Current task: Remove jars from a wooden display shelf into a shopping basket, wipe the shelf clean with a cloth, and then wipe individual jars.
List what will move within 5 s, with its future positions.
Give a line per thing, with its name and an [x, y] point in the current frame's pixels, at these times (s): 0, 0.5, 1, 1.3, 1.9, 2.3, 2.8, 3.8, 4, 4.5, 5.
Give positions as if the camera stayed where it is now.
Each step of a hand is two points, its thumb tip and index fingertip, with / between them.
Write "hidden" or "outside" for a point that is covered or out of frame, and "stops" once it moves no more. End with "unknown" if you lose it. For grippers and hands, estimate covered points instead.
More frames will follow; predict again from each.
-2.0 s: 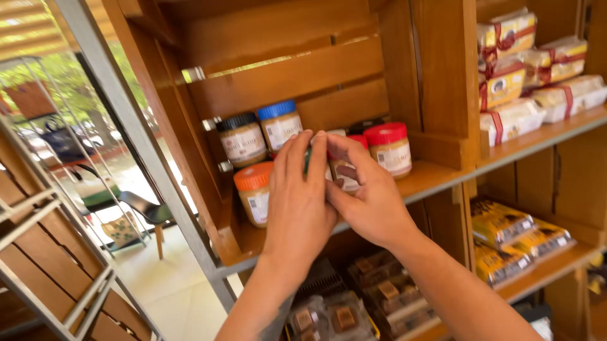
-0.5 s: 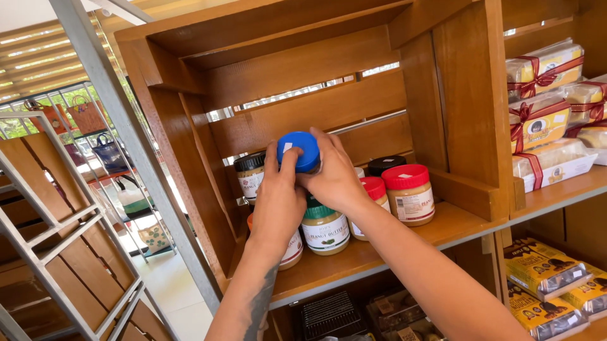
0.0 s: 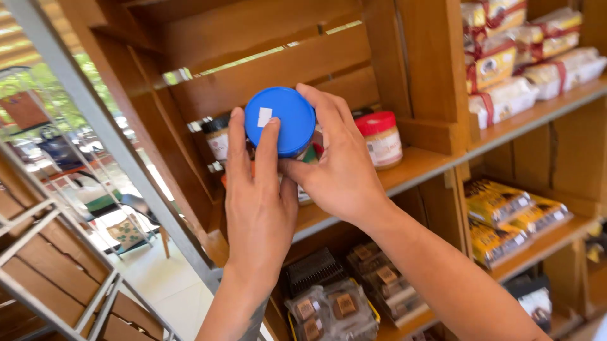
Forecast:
blue-lidded peanut butter jar: [281, 125] [456, 231] outside outside outside outside outside outside stops
black-lidded peanut butter jar: [217, 138] [217, 138] [217, 138] [217, 138] [217, 138] [217, 138] [217, 138] [217, 138] [217, 138] [217, 138] [161, 144]
left hand: [284, 176]/[275, 125] [439, 278]/[447, 235] outside/[601, 323] outside outside outside outside [540, 331]/[570, 276] [465, 305]/[498, 246] [217, 215]/[204, 139] [159, 171]/[133, 111]
right hand: [286, 166]/[299, 90] [446, 278]/[480, 197] outside outside outside outside outside [538, 323]/[554, 264] [472, 297]/[484, 231] [218, 199]/[193, 132] [148, 151]/[144, 104]

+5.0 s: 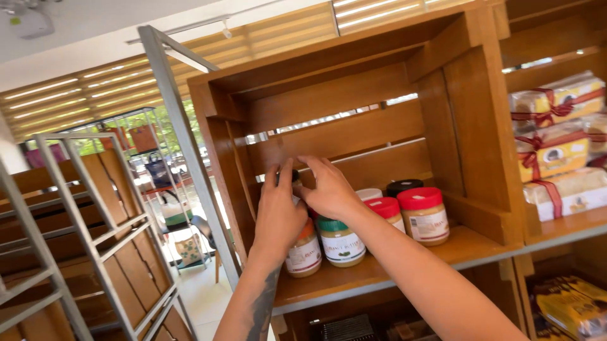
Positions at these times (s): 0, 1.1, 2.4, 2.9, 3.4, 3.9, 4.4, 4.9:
black-lidded peanut butter jar: [285, 182] [284, 180] outside outside outside outside outside outside
left hand: [299, 204]/[291, 160] [289, 197]/[282, 175] outside outside outside outside outside outside
right hand: [298, 189]/[298, 156] [293, 193]/[296, 173] outside outside outside outside outside outside

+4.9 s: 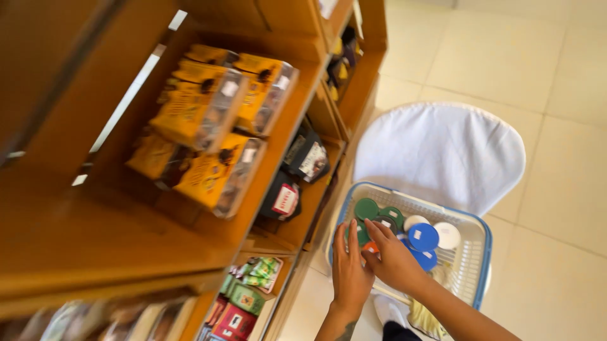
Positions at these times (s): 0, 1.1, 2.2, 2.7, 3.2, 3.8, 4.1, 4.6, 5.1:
red-lidded peanut butter jar: hidden hidden hidden hidden hidden [356, 309] [374, 280] [373, 266] [369, 271]

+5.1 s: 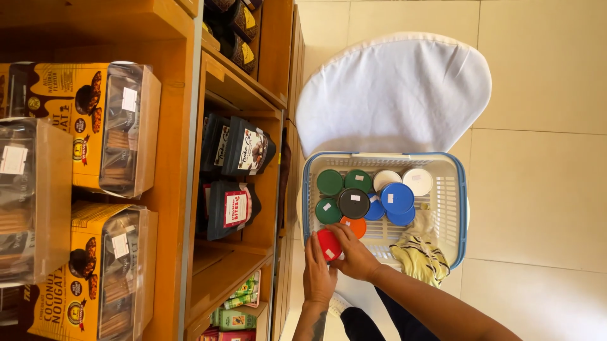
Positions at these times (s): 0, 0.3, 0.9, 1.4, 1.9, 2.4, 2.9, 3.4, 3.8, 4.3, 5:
red-lidded peanut butter jar: hidden hidden hidden hidden hidden hidden hidden hidden hidden outside [331, 260]
left hand: [331, 268]/[314, 233] [336, 264]/[319, 233] [341, 268]/[325, 238] [330, 331]/[304, 289] unknown
right hand: [333, 264]/[327, 226] [333, 258]/[329, 227] [336, 266]/[333, 233] [315, 339]/[307, 273] unknown

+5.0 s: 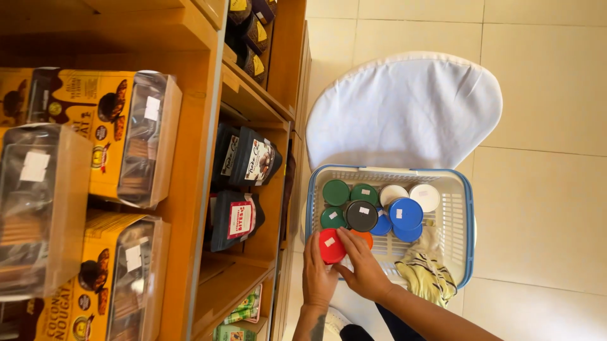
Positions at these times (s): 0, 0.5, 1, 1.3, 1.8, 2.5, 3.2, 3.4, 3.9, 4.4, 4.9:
red-lidded peanut butter jar: [331, 246] [332, 250] [344, 261] stops
green-lidded peanut butter jar: hidden hidden hidden hidden hidden hidden hidden hidden outside [315, 236] [330, 229]
left hand: [335, 266]/[317, 232] [342, 265]/[321, 236] [344, 306]/[329, 272] outside unknown
right hand: [337, 268]/[338, 230] [341, 273]/[335, 241] [342, 304]/[335, 271] outside/[306, 339] unknown

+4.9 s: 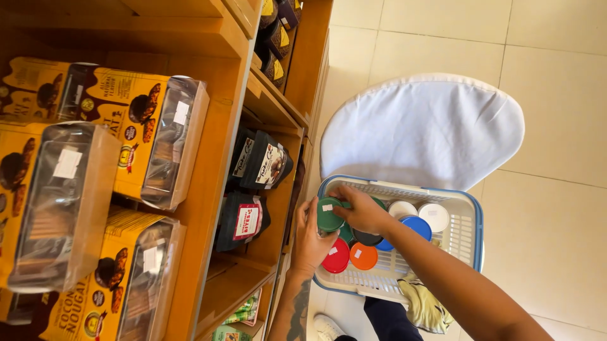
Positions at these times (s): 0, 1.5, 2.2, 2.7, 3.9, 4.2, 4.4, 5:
green-lidded peanut butter jar: [329, 216] [347, 221] stops
orange-lidded peanut butter jar: hidden hidden hidden hidden hidden outside [428, 249] [387, 201]
left hand: [339, 232]/[318, 197] [340, 315]/[332, 274] unknown
right hand: [333, 210]/[333, 199] [350, 313]/[324, 270] unknown

